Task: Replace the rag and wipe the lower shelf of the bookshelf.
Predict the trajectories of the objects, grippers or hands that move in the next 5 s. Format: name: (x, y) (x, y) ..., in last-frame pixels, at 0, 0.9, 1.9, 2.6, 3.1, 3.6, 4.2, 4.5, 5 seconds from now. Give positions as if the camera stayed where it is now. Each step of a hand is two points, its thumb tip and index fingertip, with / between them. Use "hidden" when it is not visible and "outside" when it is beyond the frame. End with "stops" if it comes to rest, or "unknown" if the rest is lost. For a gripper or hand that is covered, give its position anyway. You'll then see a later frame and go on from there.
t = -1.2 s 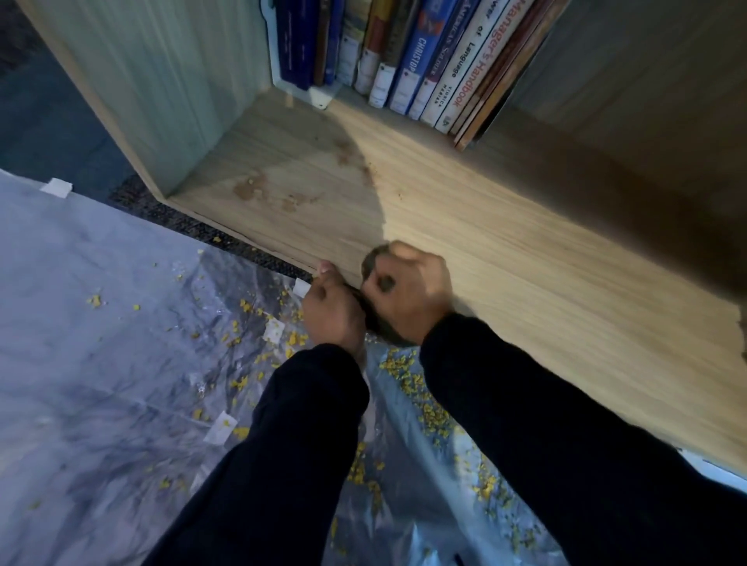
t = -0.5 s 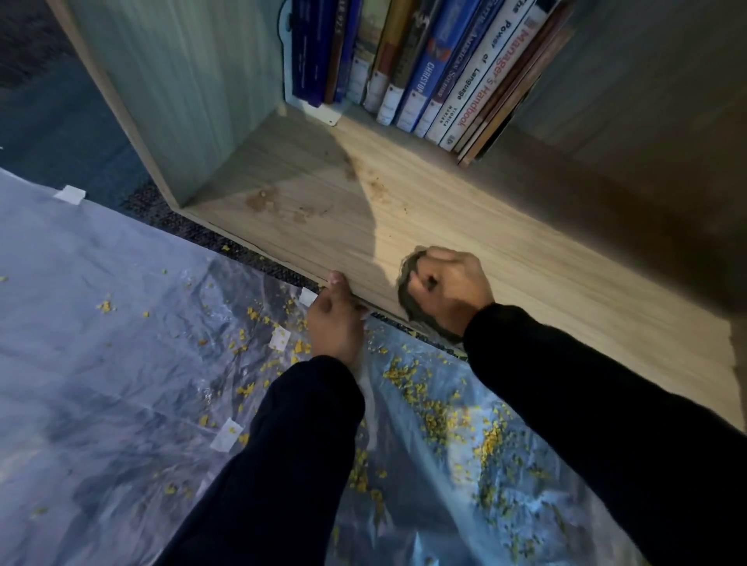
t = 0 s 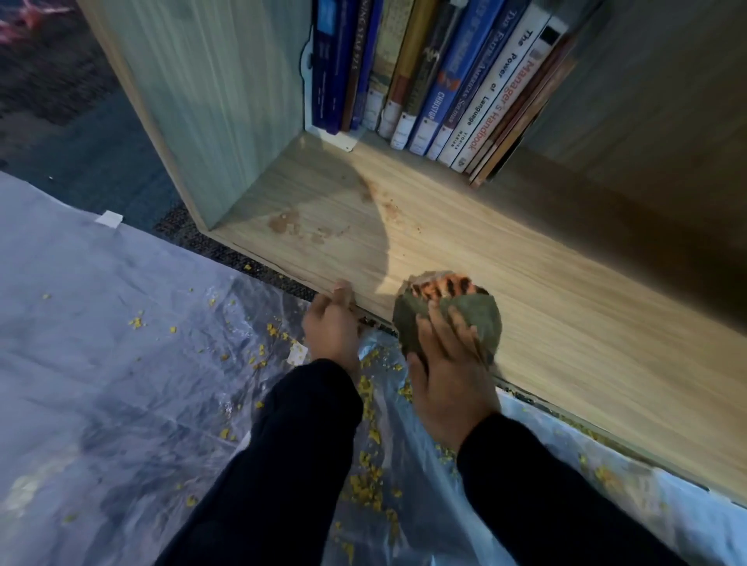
green rag with orange patterned patch: (447, 313) (398, 231) (345, 153) (368, 222) (364, 147) (364, 159) (333, 242) (293, 203) (307, 216)
left hand: (343, 284)/(349, 300) (295, 252)/(295, 271) (286, 261)/(280, 277) (299, 253)/(297, 275) (295, 254)/(294, 277) stops
right hand: (414, 349)/(419, 319) (361, 259)/(375, 227) (287, 169)/(319, 164) (347, 250)/(348, 229) (313, 167)/(351, 148) (325, 172)/(357, 184) (322, 264)/(318, 255) (297, 215)/(295, 213) (309, 228)/(310, 237)

